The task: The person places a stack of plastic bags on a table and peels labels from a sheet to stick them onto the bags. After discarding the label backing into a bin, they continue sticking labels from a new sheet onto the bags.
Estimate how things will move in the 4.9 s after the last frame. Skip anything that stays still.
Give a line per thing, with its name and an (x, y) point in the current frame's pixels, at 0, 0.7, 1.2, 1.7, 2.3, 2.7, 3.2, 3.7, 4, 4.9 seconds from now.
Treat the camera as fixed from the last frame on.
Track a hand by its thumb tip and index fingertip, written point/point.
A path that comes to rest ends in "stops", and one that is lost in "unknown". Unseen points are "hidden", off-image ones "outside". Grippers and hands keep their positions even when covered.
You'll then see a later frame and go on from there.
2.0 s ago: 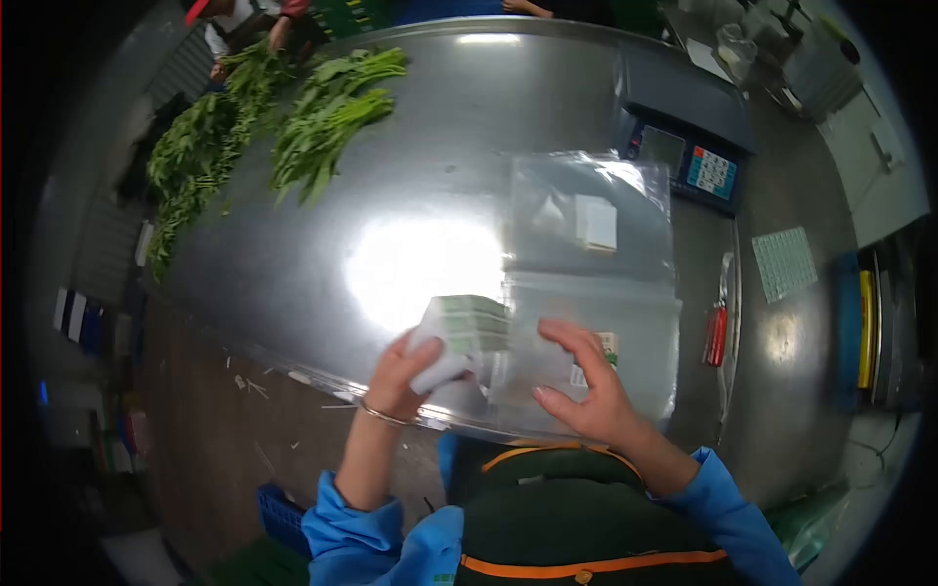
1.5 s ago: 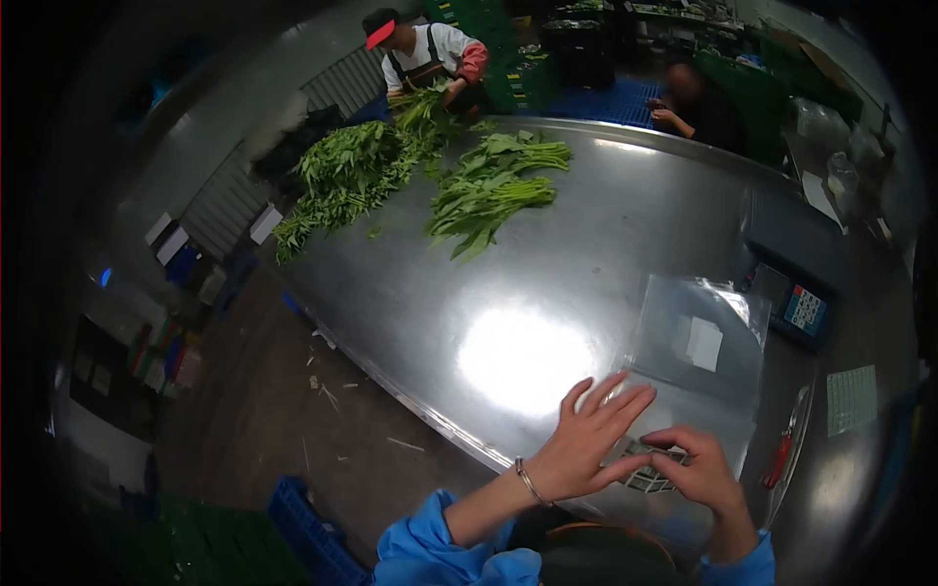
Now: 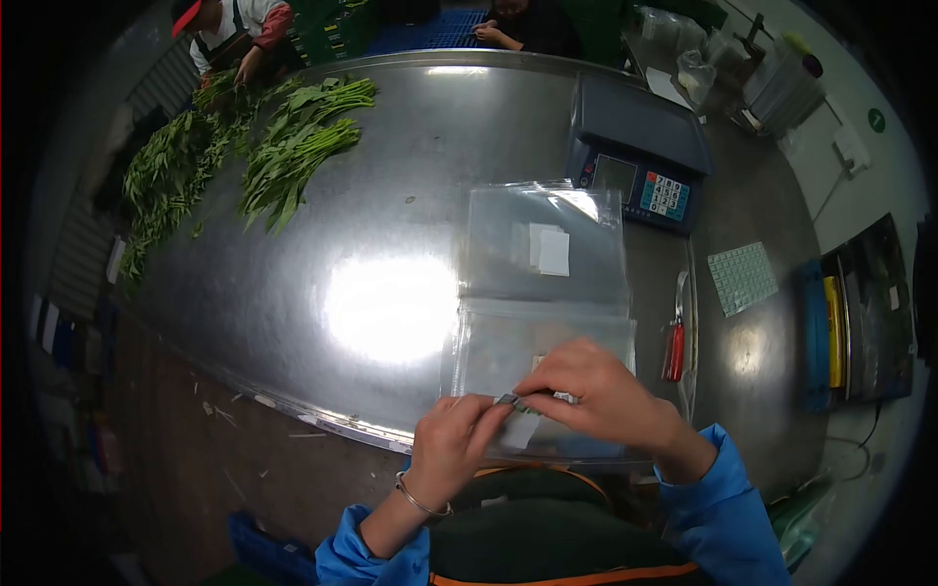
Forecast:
sheet of small green labels: (516, 420) (421, 355) (421, 355) (421, 355) (421, 356) (421, 356) (506, 357) (507, 420) (507, 431) (420, 344)
clear plastic bag with label: (535, 352) (535, 352) (535, 352) (547, 274) (541, 248) hidden hidden hidden hidden hidden
clear plastic bag with label: hidden hidden hidden hidden hidden (534, 363) (534, 363) (534, 363) (534, 363) (550, 347)
left hand: (502, 406)/(493, 404) (499, 419)/(505, 405) (494, 383)/(488, 376) (465, 314)/(469, 313) (441, 291)/(449, 304) (427, 378)/(418, 350) (487, 416)/(457, 363) (484, 413)/(484, 405) (498, 421)/(492, 410) (485, 342)/(488, 350)
right hand: (535, 403)/(529, 390) (566, 365)/(580, 355) (554, 368)/(563, 372) (572, 355)/(580, 338) (658, 328)/(665, 322) (516, 411)/(519, 390) (524, 395)/(527, 372) (533, 417)/(534, 409) (524, 406)/(524, 394) (619, 353)/(616, 354)

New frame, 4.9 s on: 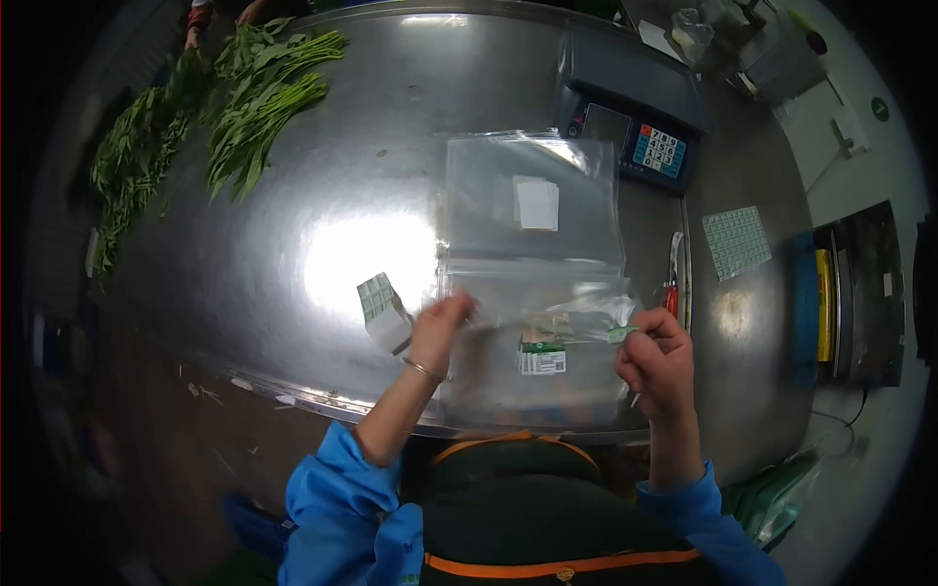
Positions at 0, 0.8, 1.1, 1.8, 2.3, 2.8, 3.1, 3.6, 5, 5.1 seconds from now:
sheet of small green labels: (385, 314) (385, 314) (385, 314) (426, 345) (479, 417) (481, 429) (364, 332) stops
clear plastic bag with label: (539, 315) (535, 202) hidden hidden hidden hidden hidden hidden hidden hidden
left hand: (467, 309)/(471, 317) (488, 385)/(486, 366) (481, 350)/(480, 349) (429, 369)/(396, 324) (465, 399)/(468, 382) (464, 394)/(466, 382) (428, 367)/(401, 330) (429, 270)/(439, 275) (346, 256)/(340, 250) (347, 325)/(310, 306)
right hand: (621, 329)/(617, 329) (547, 327)/(555, 318) (600, 287)/(607, 287) (496, 374)/(494, 342) (509, 401)/(507, 374) (492, 400)/(482, 394) (558, 323)/(565, 313) (617, 332)/(614, 331) (620, 318)/(621, 313) (579, 352)/(582, 348)

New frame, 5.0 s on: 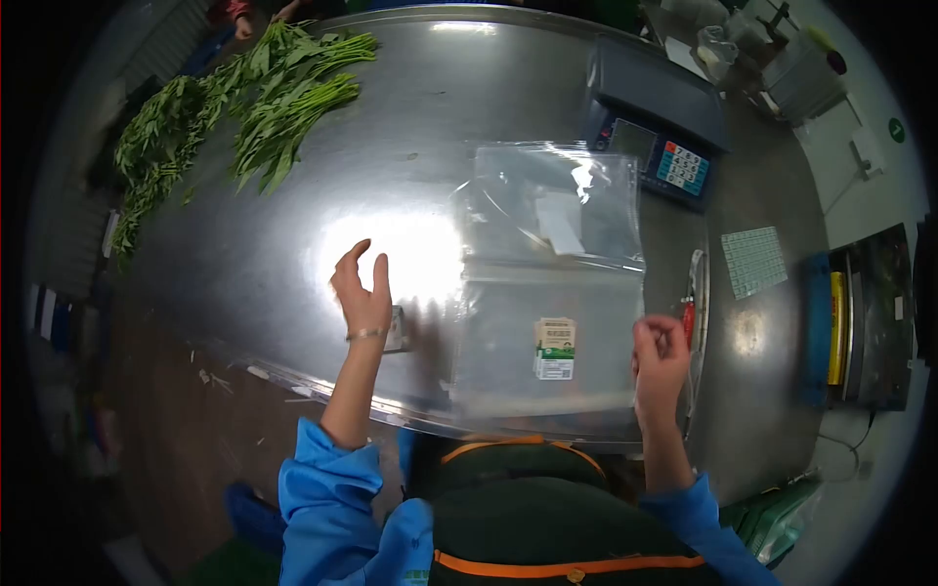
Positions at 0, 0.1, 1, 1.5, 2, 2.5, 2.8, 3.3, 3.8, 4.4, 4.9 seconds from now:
sheet of small green labels: (396, 328) (396, 328) (492, 373) (510, 392) (517, 418) (472, 376) (426, 340) (426, 340) (426, 340) (426, 340) (487, 384)
clear plastic bag with label: (548, 346) (548, 346) (548, 346) (548, 346) (548, 346) (548, 346) (548, 346) (548, 346) (551, 322) (550, 225) (551, 215)
left hand: (378, 252)/(371, 246) (370, 322)/(335, 300) (489, 393)/(477, 359) (486, 401)/(480, 356) (493, 400)/(495, 390) (450, 361)/(437, 347) (501, 394)/(508, 367) (517, 372)/(522, 344) (443, 261)/(446, 257) (415, 233)/(424, 238) (469, 401)/(481, 389)
right hand: (639, 327)/(641, 323) (597, 360)/(600, 355) (524, 386)/(524, 346) (546, 405)/(552, 356) (540, 412)/(543, 397) (544, 353)/(542, 344) (557, 340)/(572, 324) (563, 331)/(569, 336) (609, 309)/(618, 286) (670, 286)/(680, 277) (532, 351)/(507, 350)

